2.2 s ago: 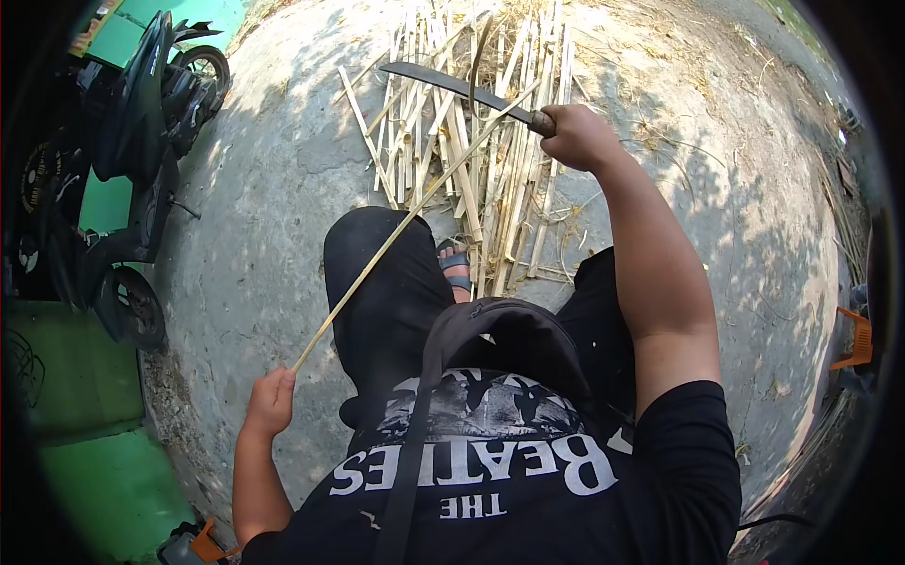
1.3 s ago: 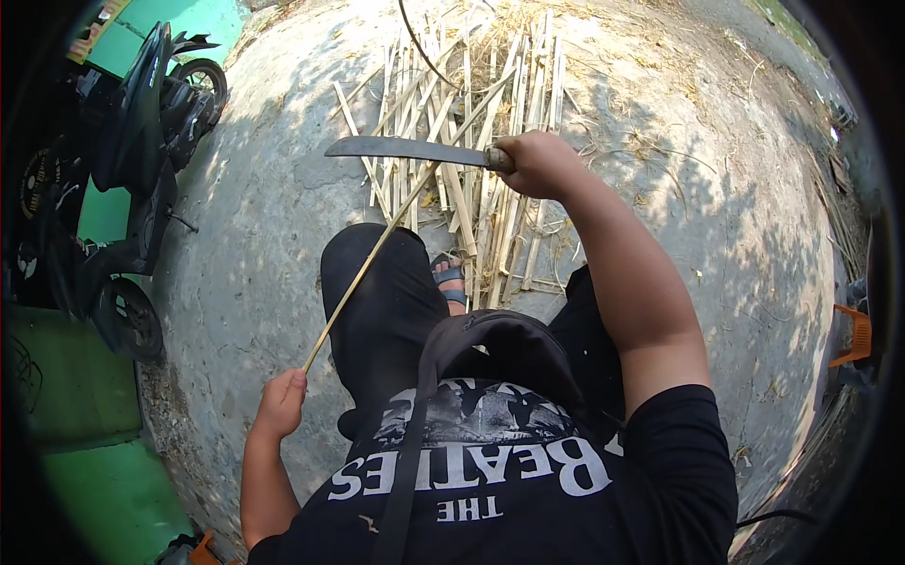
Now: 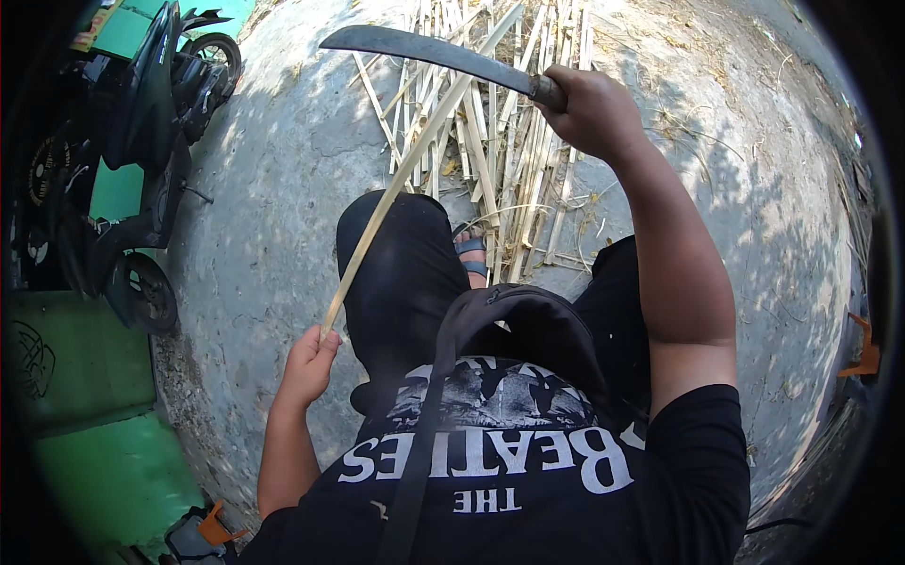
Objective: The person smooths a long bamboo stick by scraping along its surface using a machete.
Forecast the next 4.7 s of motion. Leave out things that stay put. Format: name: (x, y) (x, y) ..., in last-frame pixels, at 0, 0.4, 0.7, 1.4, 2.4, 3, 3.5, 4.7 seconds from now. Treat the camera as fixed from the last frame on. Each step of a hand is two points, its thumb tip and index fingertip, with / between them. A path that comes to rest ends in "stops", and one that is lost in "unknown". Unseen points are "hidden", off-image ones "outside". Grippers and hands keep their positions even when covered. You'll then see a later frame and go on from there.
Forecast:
machete with wooden handle: (452, 56) (399, 175) (391, 175) (375, 199) (392, 199) (399, 170) (397, 188) (395, 188)
long thin bamboo stick: (409, 164) (433, 161) (429, 165) (422, 169) (408, 170) (409, 179) (427, 167) (441, 167)
left hand: (333, 333)/(338, 344) (365, 292)/(358, 309) (369, 292)/(361, 309) (367, 293)/(361, 305) (356, 302)/(359, 312) (359, 313)/(354, 314) (355, 307)/(354, 315) (366, 297)/(362, 302)
right hand: (542, 97)/(555, 96) (498, 181)/(496, 173) (493, 188)/(487, 177) (475, 187)/(471, 177) (497, 187)/(492, 177) (503, 182)/(495, 171) (500, 188)/(497, 179) (497, 190)/(491, 179)

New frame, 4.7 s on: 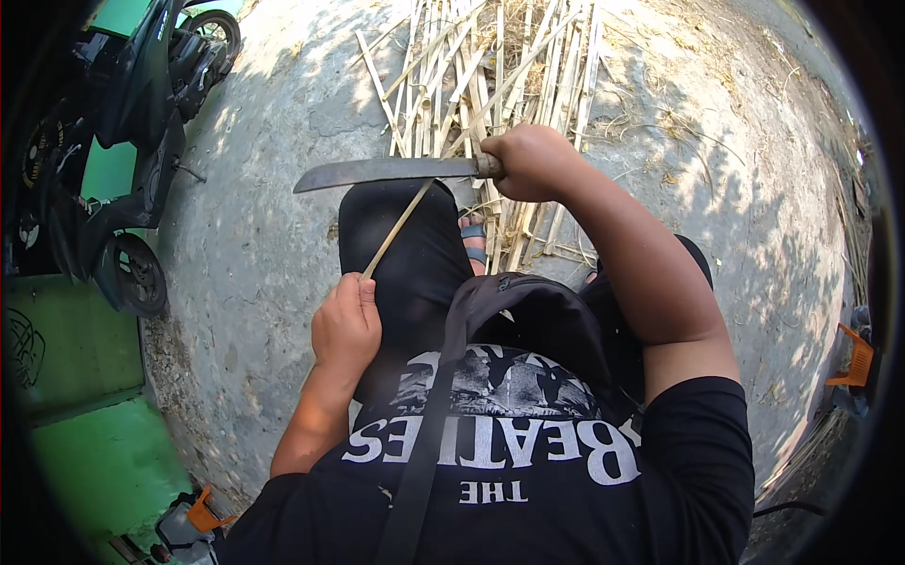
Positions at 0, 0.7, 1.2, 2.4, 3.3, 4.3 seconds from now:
machete with wooden handle: (402, 168) (428, 107) (454, 99) (501, 79) (420, 157) (505, 67)
long thin bamboo stick: (452, 150) (434, 140) (457, 142) (447, 167) (407, 177) (416, 188)
left hand: (368, 279)/(362, 285) (367, 275)/(360, 288) (368, 274)/(361, 289) (350, 304)/(345, 323) (298, 324)/(298, 342) (284, 337)/(281, 351)
right hand: (508, 177)/(501, 165) (523, 143)/(519, 137) (543, 141)/(538, 133) (579, 126)/(574, 121) (522, 167)/(515, 158) (576, 124)/(573, 118)

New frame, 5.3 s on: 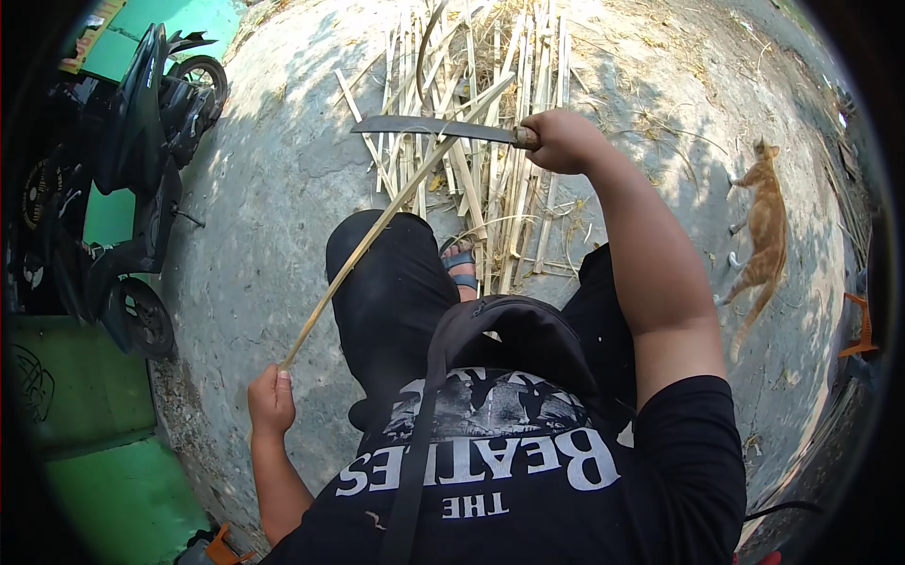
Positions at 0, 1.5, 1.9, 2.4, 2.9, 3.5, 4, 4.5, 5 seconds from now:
machete with wooden handle: (447, 127) (394, 202) (389, 198) (397, 174) (393, 168) (394, 191) (388, 208) (389, 173) (442, 102)
long thin bamboo stick: (386, 218) (427, 179) (424, 180) (413, 178) (420, 176) (437, 179) (432, 183) (418, 176) (429, 172)
left hand: (281, 370)/(283, 386) (361, 315)/(360, 329) (360, 313)/(360, 328) (361, 311)/(362, 325) (362, 313)/(361, 328) (364, 315)/(359, 329) (365, 313)/(360, 328) stops
right hand: (539, 149)/(534, 146) (486, 203)/(487, 189) (485, 206)/(478, 193) (491, 192)/(490, 182) (492, 184)/(487, 178) (494, 194)/(487, 184) (484, 204)/(480, 195) (487, 193)/(483, 183) (523, 149)/(522, 144)

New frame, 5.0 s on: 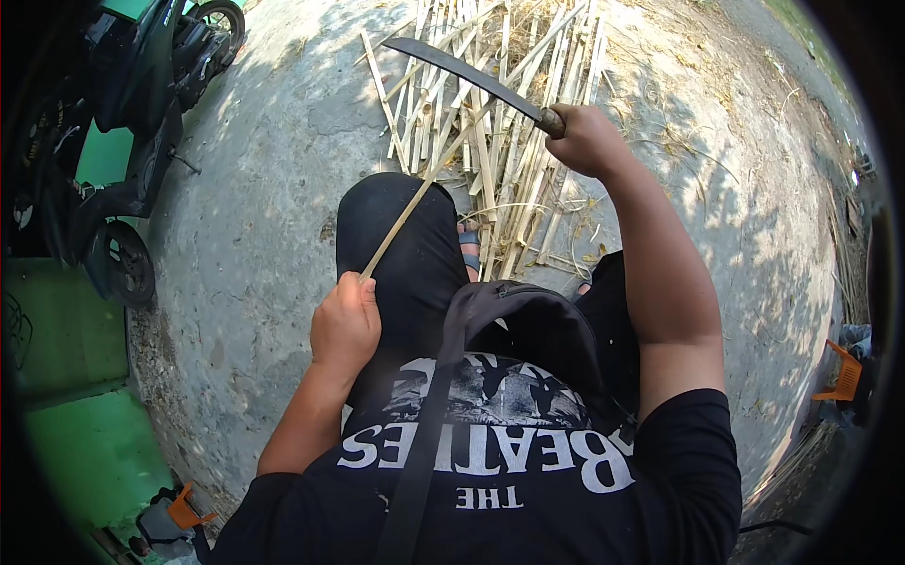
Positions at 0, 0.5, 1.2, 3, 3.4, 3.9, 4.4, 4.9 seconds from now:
machete with wooden handle: (478, 78) (412, 146) (378, 203) (380, 207) (417, 148) (454, 109) (437, 107) (468, 84)
long thin bamboo stick: (455, 145) (445, 143) (444, 145) (441, 147) (460, 151) (452, 159) (425, 144) (433, 137)
left hand: (369, 280)/(360, 291) (369, 278)/(361, 290) (370, 278)/(363, 292) (367, 278)/(359, 294) (372, 276)/(361, 292) (361, 296)/(354, 311) (351, 290)/(347, 304) (350, 288)/(347, 297)
right hand: (553, 139)/(551, 133) (515, 171)/(511, 162) (487, 203)/(479, 194) (485, 186)/(481, 180) (517, 169)/(511, 161) (544, 151)/(540, 144) (513, 153)/(532, 137) (553, 124)/(558, 122)

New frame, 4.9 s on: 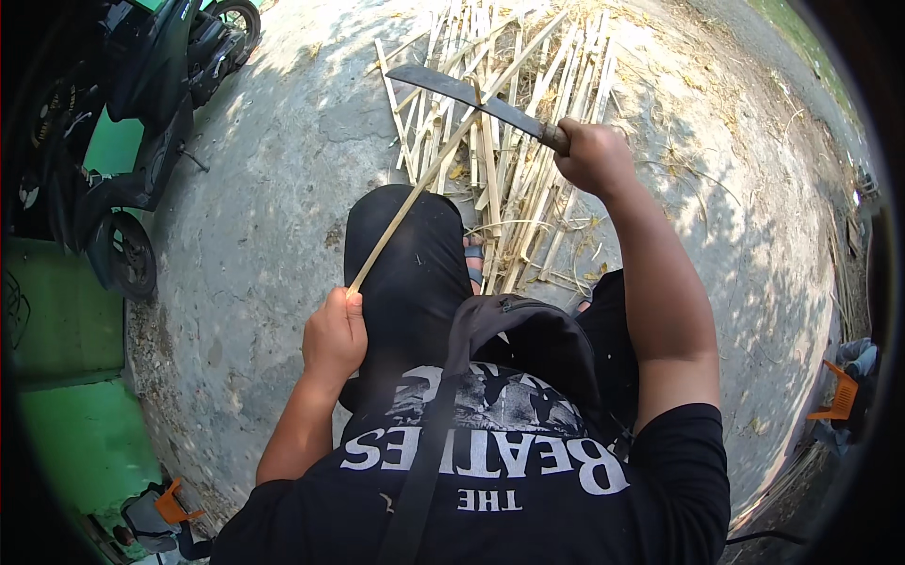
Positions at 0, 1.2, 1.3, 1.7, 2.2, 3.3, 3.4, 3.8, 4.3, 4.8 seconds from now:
machete with wooden handle: (481, 100) (473, 96) (441, 127) (465, 135) (485, 107) (405, 184) (405, 188) (457, 124) (493, 101) (493, 102)
long thin bamboo stick: (444, 151) (431, 160) (432, 164) (416, 177) (428, 184) (427, 175) (426, 179) (416, 182) (410, 187) (407, 184)
left hand: (356, 295)/(352, 304) (319, 309)/(314, 323) (324, 308)/(320, 322) (302, 324)/(300, 333) (310, 318)/(307, 327) (300, 316)/(295, 330) (297, 319)/(291, 332) (285, 322)/(278, 336) (278, 326)/(270, 342) (275, 329)/(270, 340)
right hand: (561, 144)/(566, 142) (552, 157)/(555, 151) (532, 168)/(534, 160) (556, 162)/(556, 156) (568, 156)/(566, 151) (504, 193)/(503, 184) (506, 189)/(505, 182) (539, 170)/(541, 163) (566, 159)/(564, 155) (572, 162)/(570, 158)

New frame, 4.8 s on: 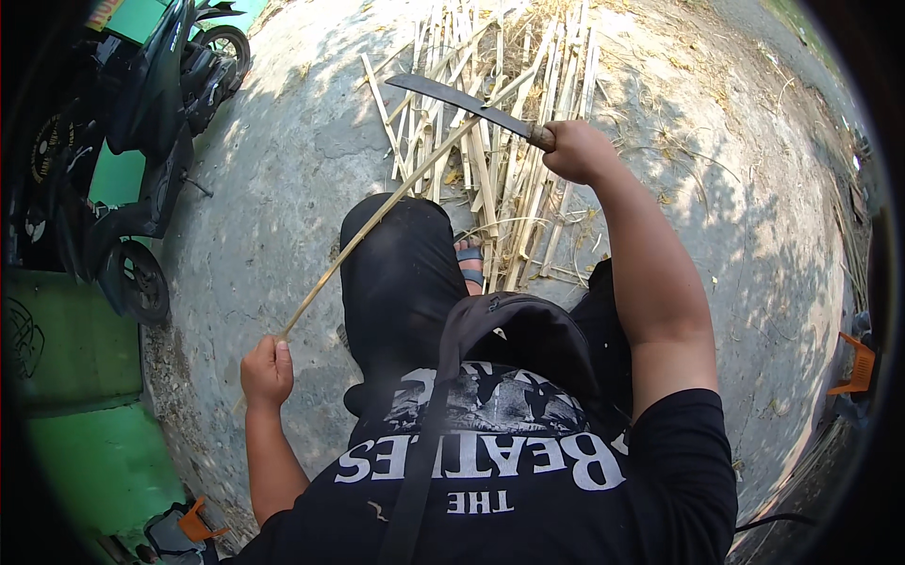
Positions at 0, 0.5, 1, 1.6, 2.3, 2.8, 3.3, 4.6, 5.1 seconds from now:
machete with wooden handle: (472, 105) (486, 100) (416, 179) (408, 185) (424, 164) (623, 59) (404, 156) (392, 189) (382, 205)
long thin bamboo stick: (399, 194) (399, 205) (403, 206) (395, 204) (388, 201) (413, 204) (411, 159) (429, 161) (431, 155)
left hand: (281, 342)/(278, 353) (281, 345)/(278, 354) (280, 347)/(277, 357) (279, 348)/(276, 359) (275, 353)/(274, 362) (292, 351)/(289, 357) (338, 303)/(343, 315) (337, 290)/(340, 312) (343, 289)/(346, 312)
right hand: (556, 155)/(554, 152) (559, 154)/(556, 148) (516, 175)/(513, 168) (508, 178)/(503, 174) (522, 169)/(519, 162) (599, 110)/(603, 118) (509, 174)/(505, 164) (494, 191)/(483, 184) (485, 196)/(480, 190)

